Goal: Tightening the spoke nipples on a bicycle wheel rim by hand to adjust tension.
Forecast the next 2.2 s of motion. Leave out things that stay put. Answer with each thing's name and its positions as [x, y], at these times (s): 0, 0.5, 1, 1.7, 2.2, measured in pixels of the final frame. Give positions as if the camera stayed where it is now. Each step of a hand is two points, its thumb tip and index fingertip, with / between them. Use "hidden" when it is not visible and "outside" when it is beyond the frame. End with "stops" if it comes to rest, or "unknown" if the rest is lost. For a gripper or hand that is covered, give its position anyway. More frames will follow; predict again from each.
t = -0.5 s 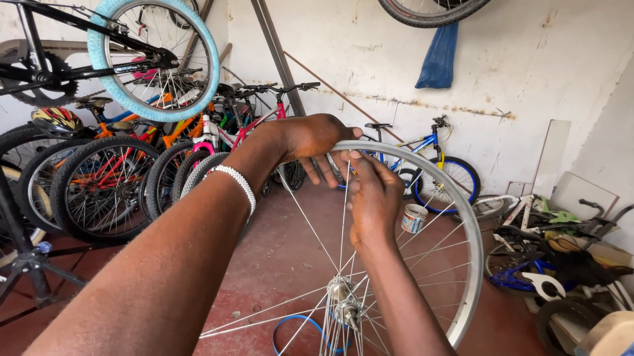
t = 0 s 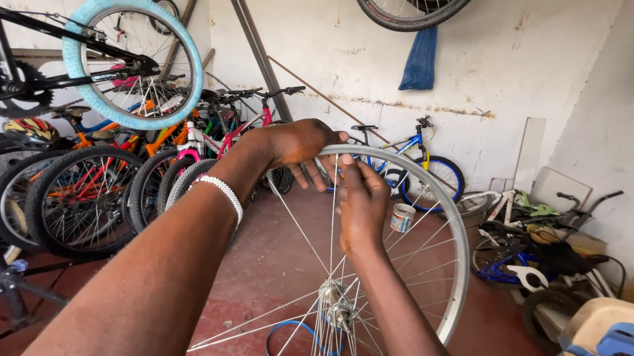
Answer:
right hand: [346, 163]/[336, 163] [334, 161]/[336, 160] [335, 158]/[337, 157] [331, 161]/[332, 161] [335, 163]/[336, 161]

